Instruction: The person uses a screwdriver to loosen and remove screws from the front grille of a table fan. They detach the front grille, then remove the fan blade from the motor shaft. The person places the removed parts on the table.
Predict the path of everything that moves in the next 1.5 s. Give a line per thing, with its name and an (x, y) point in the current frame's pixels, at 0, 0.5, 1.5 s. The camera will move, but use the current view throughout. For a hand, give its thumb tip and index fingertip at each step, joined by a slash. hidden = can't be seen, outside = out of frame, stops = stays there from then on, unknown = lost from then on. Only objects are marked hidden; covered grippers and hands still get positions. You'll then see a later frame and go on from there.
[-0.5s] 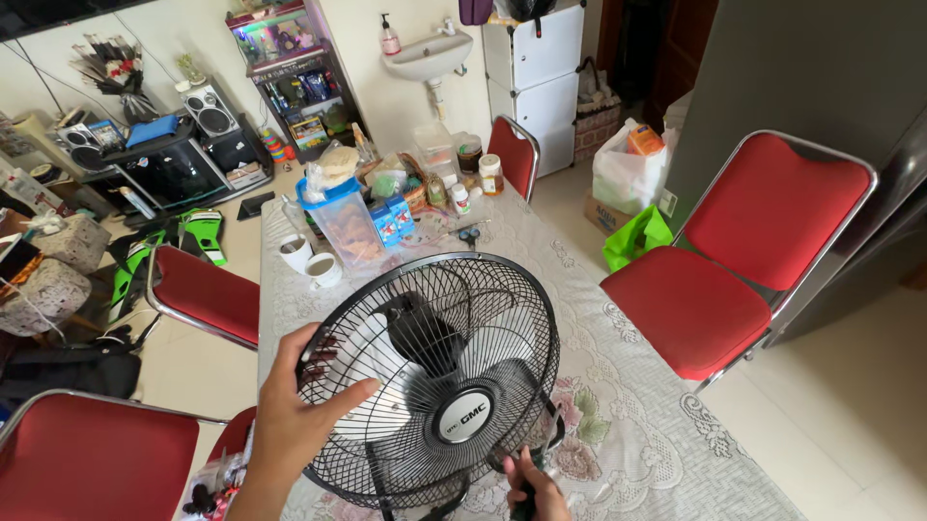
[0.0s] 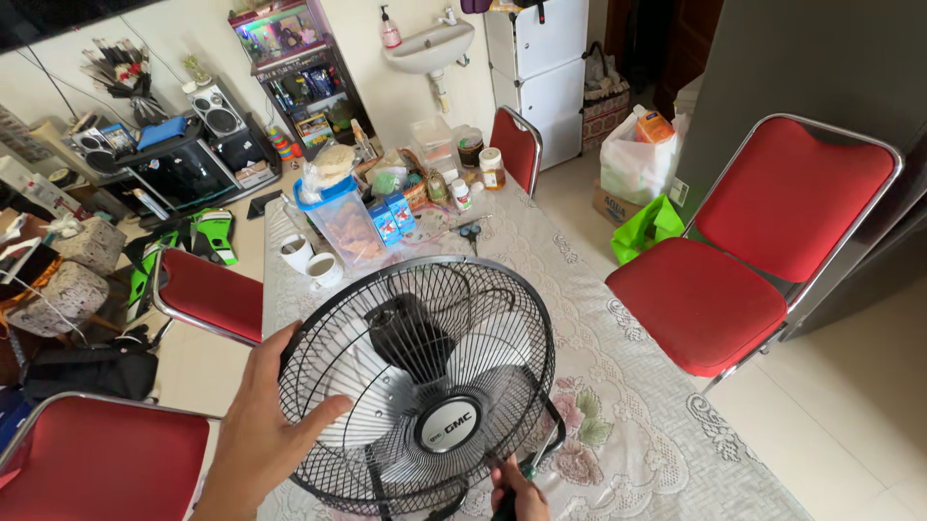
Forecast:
black GMC table fan: (420, 388) (427, 387) (437, 380)
left hand: (346, 392)/(288, 324) (434, 259)/(438, 250) (452, 258)/(457, 251)

